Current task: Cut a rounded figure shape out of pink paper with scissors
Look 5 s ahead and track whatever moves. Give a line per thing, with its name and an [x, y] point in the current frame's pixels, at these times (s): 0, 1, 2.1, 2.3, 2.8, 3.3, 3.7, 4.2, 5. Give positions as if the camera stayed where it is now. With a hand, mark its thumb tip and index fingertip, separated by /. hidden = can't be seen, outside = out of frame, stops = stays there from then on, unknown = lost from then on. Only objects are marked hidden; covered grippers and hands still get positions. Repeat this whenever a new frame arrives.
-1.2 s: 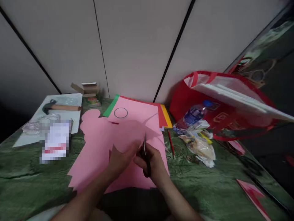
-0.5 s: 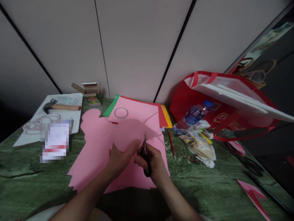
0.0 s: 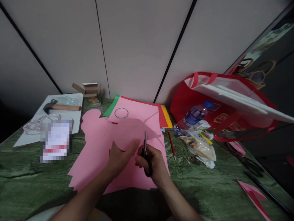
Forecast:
left hand: [137, 141]/[134, 150] [136, 138]/[133, 146] [140, 143]/[140, 144] [139, 143]/[140, 144] [138, 143]/[138, 146] [137, 142]/[134, 150] [137, 141]/[133, 153] [135, 138]/[131, 142] [139, 142]/[135, 137]

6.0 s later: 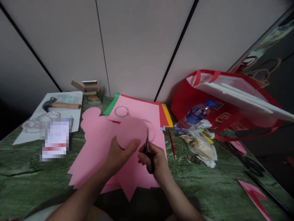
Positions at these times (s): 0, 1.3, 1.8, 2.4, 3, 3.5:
left hand: [137, 140]/[138, 141] [138, 139]/[136, 136] [137, 139]/[135, 134] [137, 140]/[134, 138] [136, 141]/[133, 140] [136, 142]/[133, 141]

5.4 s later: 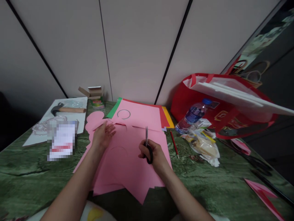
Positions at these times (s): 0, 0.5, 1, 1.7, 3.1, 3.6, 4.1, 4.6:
pink paper sheet with cutouts: [133, 160] [133, 159] [133, 159] [134, 159] [137, 152] [145, 134] [154, 121] [153, 121]
left hand: [107, 123]/[110, 122] [123, 131]/[121, 127] [122, 135]/[123, 129] [121, 128]/[123, 124] [132, 135]/[130, 122] [134, 130]/[131, 125] [128, 136]/[128, 124] [130, 124]/[132, 125]
right hand: [138, 145]/[142, 148] [140, 143]/[142, 144] [142, 141]/[143, 141] [141, 142]/[143, 140] [139, 146]/[138, 147] [136, 146]/[137, 148] [137, 147]/[141, 142] [136, 149]/[139, 143]

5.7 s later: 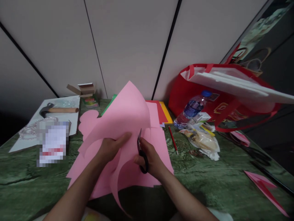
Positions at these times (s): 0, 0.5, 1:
pink paper sheet with cutouts: [125, 120] [125, 119] [130, 116]
left hand: [130, 132]/[129, 135] [127, 129]/[127, 132] [125, 132]/[125, 130]

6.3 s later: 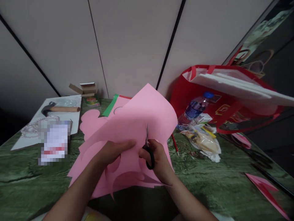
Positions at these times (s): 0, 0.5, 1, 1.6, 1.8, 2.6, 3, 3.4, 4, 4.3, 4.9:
right hand: [135, 151]/[141, 150] [135, 151]/[138, 147] [135, 152]/[138, 145] [133, 153]/[142, 151] [134, 152]/[143, 151] [134, 151]/[139, 148] [136, 149]/[138, 146] [136, 148]/[137, 147] [146, 148]/[136, 145] [137, 151]/[138, 146] [136, 151]/[142, 149]

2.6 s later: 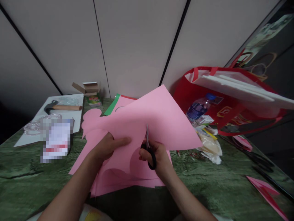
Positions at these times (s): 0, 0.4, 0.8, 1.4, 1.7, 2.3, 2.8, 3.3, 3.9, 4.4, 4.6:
pink paper sheet with cutouts: [141, 125] [141, 124] [139, 123] [137, 123] [135, 124] [139, 126] [139, 126] [138, 126] [137, 125] stops
left hand: [132, 137]/[131, 134] [132, 131]/[122, 141] [132, 129]/[125, 141] [128, 129]/[123, 134] [128, 130]/[122, 137] [131, 134]/[126, 139] [132, 134]/[128, 136] [132, 134]/[127, 135] [129, 133]/[110, 139] [127, 131]/[114, 137] [127, 131]/[115, 137]
right hand: [137, 150]/[140, 147] [138, 148]/[140, 145] [138, 147]/[139, 146] [149, 147]/[138, 144] [139, 150]/[140, 146] stops

